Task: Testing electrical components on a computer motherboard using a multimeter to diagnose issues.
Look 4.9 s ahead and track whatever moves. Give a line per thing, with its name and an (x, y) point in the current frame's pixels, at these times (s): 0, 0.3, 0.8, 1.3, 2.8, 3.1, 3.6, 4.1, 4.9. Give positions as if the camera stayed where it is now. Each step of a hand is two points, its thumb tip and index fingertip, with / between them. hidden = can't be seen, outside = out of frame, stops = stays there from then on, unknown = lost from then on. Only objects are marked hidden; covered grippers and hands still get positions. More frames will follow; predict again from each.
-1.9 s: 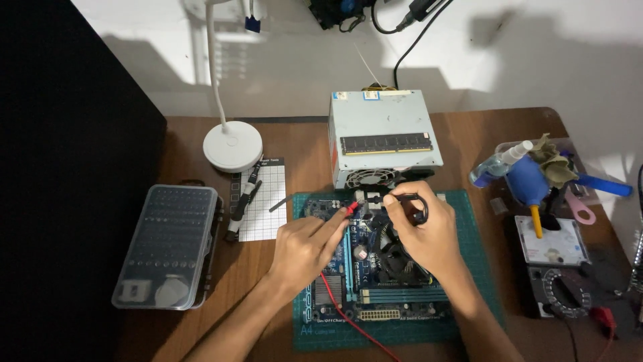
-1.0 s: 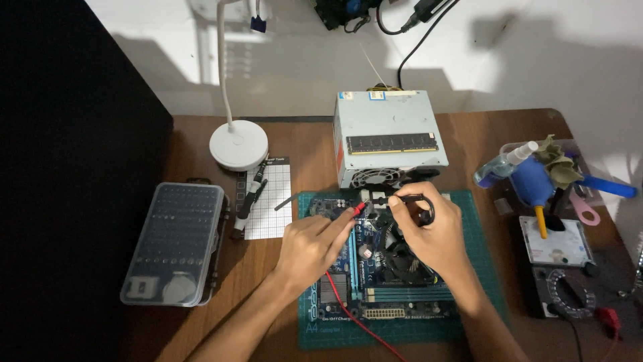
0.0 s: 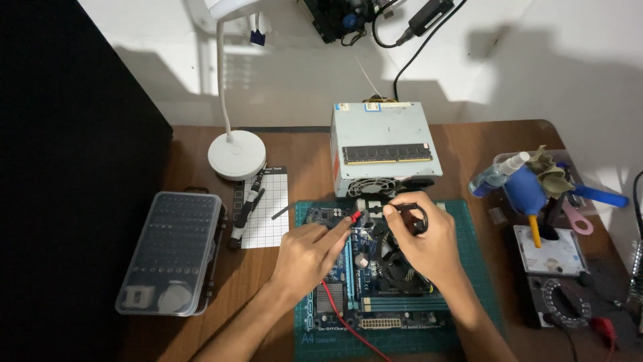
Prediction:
right hand: (388, 211)/(391, 208) (388, 205)/(389, 209) (388, 203)/(388, 208) (387, 205)/(389, 208) (391, 204)/(405, 198) (392, 205)/(405, 199) (392, 204)/(405, 198) (394, 204)/(407, 195) (395, 206)/(403, 200)

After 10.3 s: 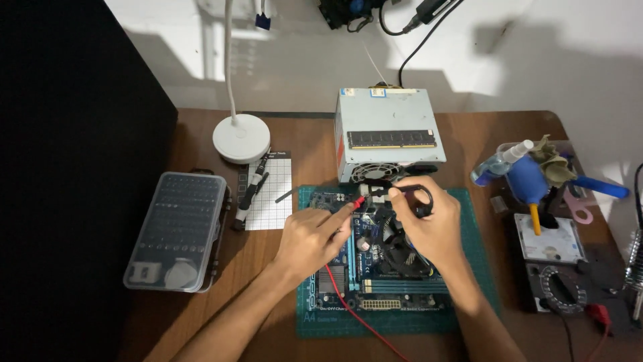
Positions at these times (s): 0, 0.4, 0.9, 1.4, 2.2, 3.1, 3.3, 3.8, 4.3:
right hand: (393, 188)/(392, 187) (393, 188)/(393, 189) (394, 187)/(394, 188) (395, 185)/(394, 185) (393, 186)/(392, 187) (392, 188)/(392, 188) (391, 195)/(393, 192) (405, 187)/(402, 192) (406, 186)/(403, 193)

